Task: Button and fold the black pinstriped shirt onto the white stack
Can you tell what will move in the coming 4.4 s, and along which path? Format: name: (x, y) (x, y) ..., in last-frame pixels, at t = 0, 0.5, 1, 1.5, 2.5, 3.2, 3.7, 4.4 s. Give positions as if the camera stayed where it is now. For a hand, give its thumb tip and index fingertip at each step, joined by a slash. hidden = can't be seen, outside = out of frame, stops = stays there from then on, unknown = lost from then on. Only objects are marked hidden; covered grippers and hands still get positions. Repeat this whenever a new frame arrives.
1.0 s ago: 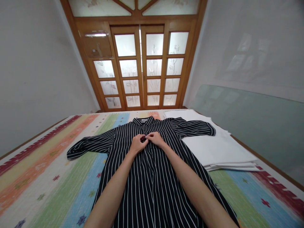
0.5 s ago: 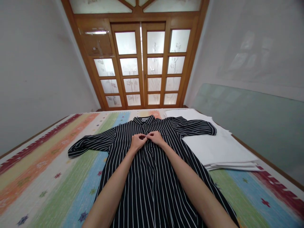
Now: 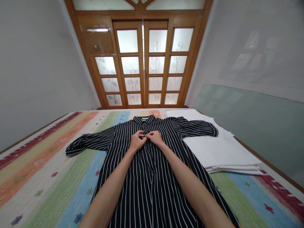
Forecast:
right hand: (146, 135)/(145, 137) (147, 136)/(145, 137) (145, 135)/(146, 137) (149, 134)/(146, 137) (147, 136)/(146, 138) (147, 136)/(146, 138) (147, 136)/(145, 137) (146, 142)/(145, 135)

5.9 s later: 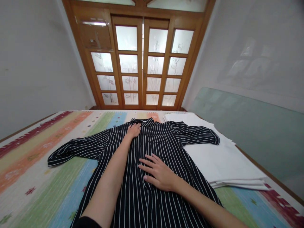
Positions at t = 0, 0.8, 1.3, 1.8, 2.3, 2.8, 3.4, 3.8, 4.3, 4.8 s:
black pinstriped shirt: (145, 177) (146, 177) (146, 177) (146, 178) (146, 186) stops
left hand: (140, 128)/(142, 125) (136, 129)/(136, 129) (129, 129)/(124, 125) (129, 133)/(128, 134) (141, 157)/(142, 158) (137, 156)/(142, 155) (142, 160)/(144, 158) (143, 160)/(144, 160) (142, 159)/(143, 161) (142, 157)/(144, 159)
right hand: (145, 179)/(137, 167) (147, 179)/(139, 168) (147, 180)/(139, 168) (150, 168)/(141, 161) (149, 168)/(143, 166) (141, 158)/(143, 158) (147, 157)/(146, 160) stops

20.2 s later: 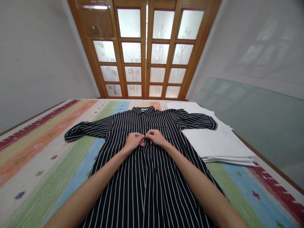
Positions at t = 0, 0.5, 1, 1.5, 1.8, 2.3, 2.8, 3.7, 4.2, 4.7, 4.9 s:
left hand: (145, 136)/(145, 137) (145, 137)/(145, 139) (143, 138)/(144, 140) (142, 136)/(142, 137) (140, 139)/(141, 137) (145, 151)/(145, 147) (146, 153)/(147, 153) (146, 155)/(146, 156) stops
right hand: (147, 136)/(146, 138) (146, 136)/(146, 137) (147, 136)/(147, 138) (145, 136)/(145, 137) (148, 139)/(146, 139) (145, 146)/(149, 151) (149, 150)/(149, 153) (150, 152)/(149, 153) (149, 153)/(147, 152) stops

